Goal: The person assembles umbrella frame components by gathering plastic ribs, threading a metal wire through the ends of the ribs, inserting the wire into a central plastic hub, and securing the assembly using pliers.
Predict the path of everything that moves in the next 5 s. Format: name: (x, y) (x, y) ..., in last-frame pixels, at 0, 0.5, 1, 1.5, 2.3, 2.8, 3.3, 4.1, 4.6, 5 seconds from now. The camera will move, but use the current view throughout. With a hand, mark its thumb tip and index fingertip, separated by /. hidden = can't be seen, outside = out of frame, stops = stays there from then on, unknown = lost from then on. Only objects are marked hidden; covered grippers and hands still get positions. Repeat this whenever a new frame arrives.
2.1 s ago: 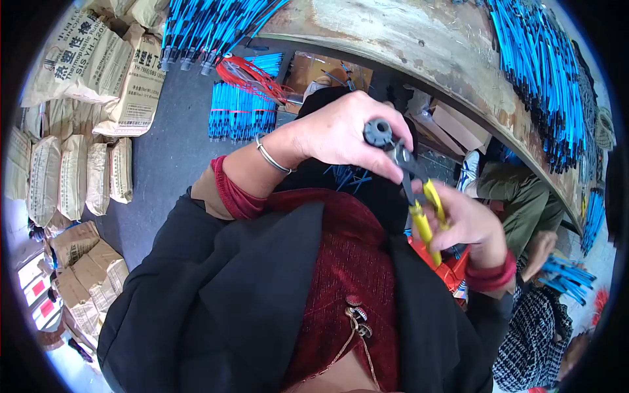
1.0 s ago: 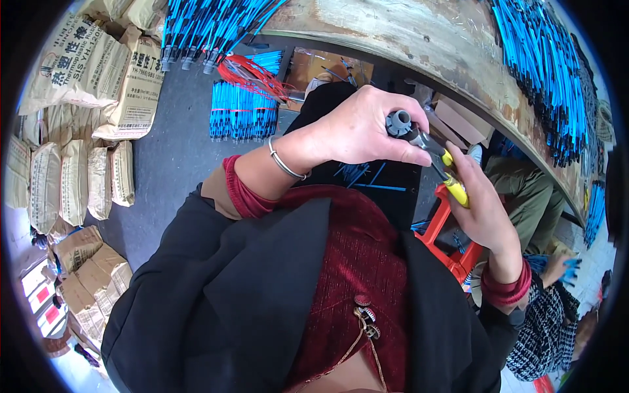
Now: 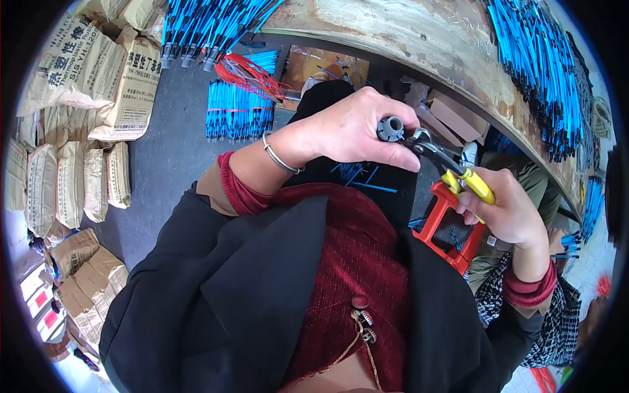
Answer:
yellow-handled pliers: (449, 167) (428, 130) (442, 143) (424, 145) (413, 178) (414, 185) (433, 173) (418, 160) (454, 53) (461, 62)
blue umbrella frame assembly: (375, 145) (359, 129) (361, 134) (364, 130) (368, 142) (371, 149) (376, 144) (360, 134) (316, 108) (395, 148)
left hand: (407, 168)/(410, 142) (399, 136)/(413, 90) (388, 150)/(404, 102) (394, 143)/(398, 112) (383, 175)/(400, 141) (387, 176)/(402, 148) (399, 162)/(401, 137) (389, 142)/(403, 115) (301, 54)/(313, 37) (279, 35)/(311, 32)
right hand: (459, 197)/(458, 199) (436, 175)/(434, 161) (455, 153)/(453, 127) (439, 165)/(436, 133) (429, 230)/(413, 188) (431, 240)/(412, 196) (450, 206)/(447, 157) (439, 189)/(437, 166) (461, 86)/(473, 70) (433, 182)/(473, 135)

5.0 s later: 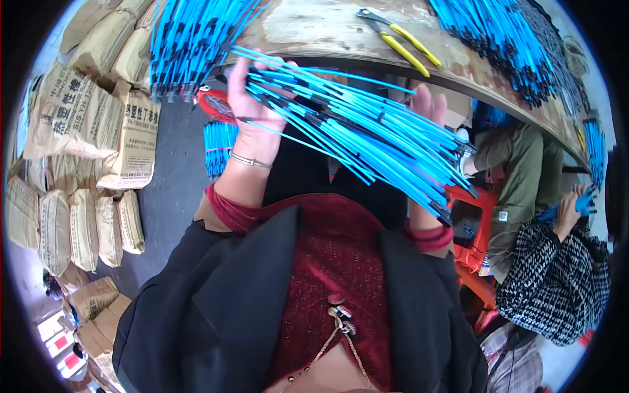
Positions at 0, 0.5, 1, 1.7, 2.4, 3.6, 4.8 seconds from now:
blue umbrella frame assembly: (349, 128) (385, 152) (325, 127) (343, 151) (347, 138) (325, 138) (331, 134)
gray slotted plastic hub: hidden hidden hidden hidden hidden (328, 98) (331, 118)
left hand: (234, 61)/(257, 53) (293, 92)/(297, 96) (321, 139)/(323, 123) (338, 157)/(341, 149) (315, 132)/(334, 92) (320, 103)/(330, 79) (305, 137)/(331, 110)
right hand: (397, 151)/(427, 99) (375, 157)/(393, 125) (341, 159)/(354, 92) (342, 177)/(336, 150) (337, 146)/(350, 142) (332, 153)/(329, 133) (330, 148)/(341, 127)

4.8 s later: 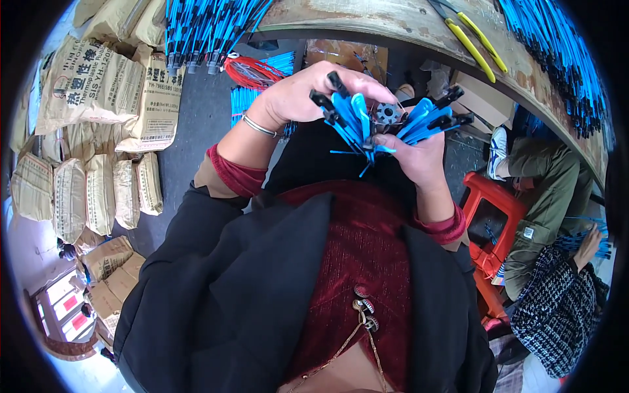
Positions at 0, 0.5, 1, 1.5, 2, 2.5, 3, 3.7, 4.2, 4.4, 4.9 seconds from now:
blue umbrella frame assembly: (381, 128) (381, 122) (398, 153) (402, 149) (410, 160) (402, 140) (391, 130) (391, 120) (392, 121) (391, 122) (397, 113)
gray slotted plastic hub: (387, 114) (382, 110) (400, 136) (408, 128) (407, 147) (408, 131) (394, 123) (390, 110) (390, 111) (387, 115) (393, 105)
left hand: (353, 131)/(388, 103) (380, 135)/(391, 102) (394, 150)/(404, 129) (405, 139)/(411, 116) (400, 155)/(422, 125) (390, 131)/(417, 83) (386, 139)/(387, 108) (390, 127)/(376, 94) (389, 129)/(384, 97) (386, 137)/(386, 107) (400, 122)/(393, 96)
right hand: (376, 140)/(391, 118) (376, 140)/(393, 112) (412, 159)/(409, 155) (406, 151)/(416, 135) (405, 169)/(402, 133) (392, 160)/(390, 118) (380, 141)/(399, 100) (388, 133)/(394, 104) (389, 133)/(392, 109) (390, 134)/(390, 120) (401, 126)/(401, 115)

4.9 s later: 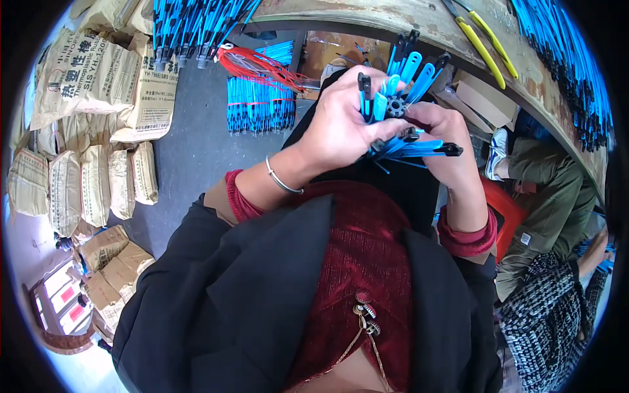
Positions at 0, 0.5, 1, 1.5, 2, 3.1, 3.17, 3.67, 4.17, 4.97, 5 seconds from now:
yellow-handled pliers: (479, 37) (479, 37) (479, 37) (479, 37) (461, 5) (443, 153) (444, 154) (429, 174) (429, 176) (441, 179) (442, 180)
blue umbrella frame assembly: (398, 114) (404, 132) (411, 131) (412, 132) (407, 125) (411, 121) (409, 117) (401, 129) (404, 136) stops
gray slotted plastic hub: (395, 106) (392, 122) (402, 120) (405, 125) (401, 127) hidden hidden (394, 132) (394, 138) hidden hidden
left hand: (401, 125)/(396, 97) (400, 137)/(400, 111) (405, 136)/(404, 94) (401, 138)/(410, 117) (405, 146)/(406, 127) (417, 149)/(417, 112) (414, 146)/(416, 110) (391, 169)/(411, 141) (388, 173)/(408, 144) (402, 171)/(410, 142) (402, 172)/(410, 144)
right hand: (402, 127)/(402, 115) (409, 142)/(409, 121) (425, 133)/(421, 121) (434, 132)/(435, 126) (469, 22)/(480, 3) (456, 170)/(460, 151) (452, 171)/(460, 151) (436, 206)/(437, 156) (425, 213)/(434, 168) (452, 209)/(446, 164) (452, 209)/(446, 166)

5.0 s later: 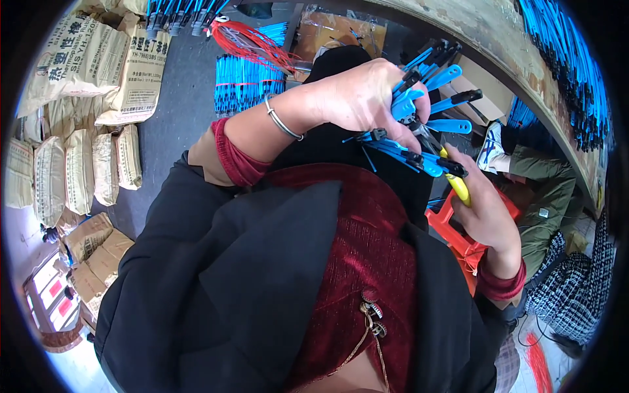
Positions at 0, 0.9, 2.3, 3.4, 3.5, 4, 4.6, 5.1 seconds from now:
yellow-handled pliers: (442, 163) (445, 157) (509, 72) outside outside (505, 5) stops
blue umbrella frame assembly: (413, 116) (412, 115) outside outside outside stops
right hand: (451, 193)/(447, 149) (462, 179)/(462, 163) (506, 101)/(511, 86) (467, 17)/(490, 10) (463, 14)/(485, 7) unknown

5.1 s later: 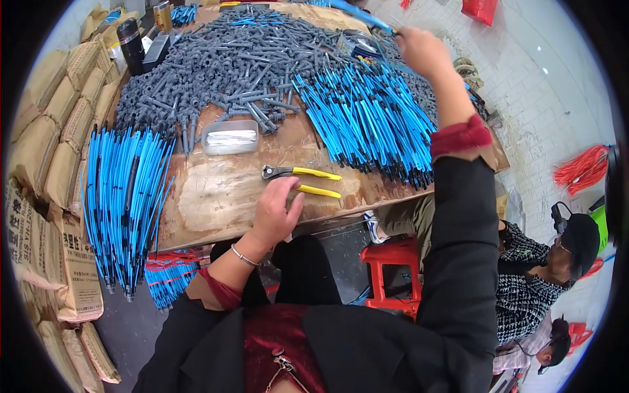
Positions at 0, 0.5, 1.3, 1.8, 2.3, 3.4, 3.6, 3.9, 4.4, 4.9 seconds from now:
blue umbrella rib with black joints: (366, 18) (305, 152) (271, 230) (259, 262) (259, 219) (267, 218) (271, 216) (270, 219) (267, 212) (270, 214)
blue umbrella rib with black joints: hidden hidden hidden hidden (309, 83) (276, 214) (280, 213) (281, 216) (276, 204) (280, 212)
blue umbrella rib with black joints: hidden hidden hidden hidden hidden hidden (391, 86) (397, 55) (307, 200) (302, 209)
left hand: (301, 196)/(295, 181) (251, 154)/(273, 152) (246, 250)/(261, 232) (241, 288)/(251, 292) (252, 205)/(261, 206) (260, 204)/(267, 202) (261, 196)/(268, 192) (257, 197)/(264, 190) (258, 188)/(267, 180) (276, 185)/(276, 181)
right hand: (397, 45)/(402, 45) (316, 180)/(307, 181) (289, 264)/(283, 251) (308, 121)/(311, 119) (320, 97)/(325, 99) (391, 90)/(398, 90) (389, 92)/(398, 94) (401, 75)/(409, 76) (309, 201)/(317, 208) (305, 212)/(315, 216)

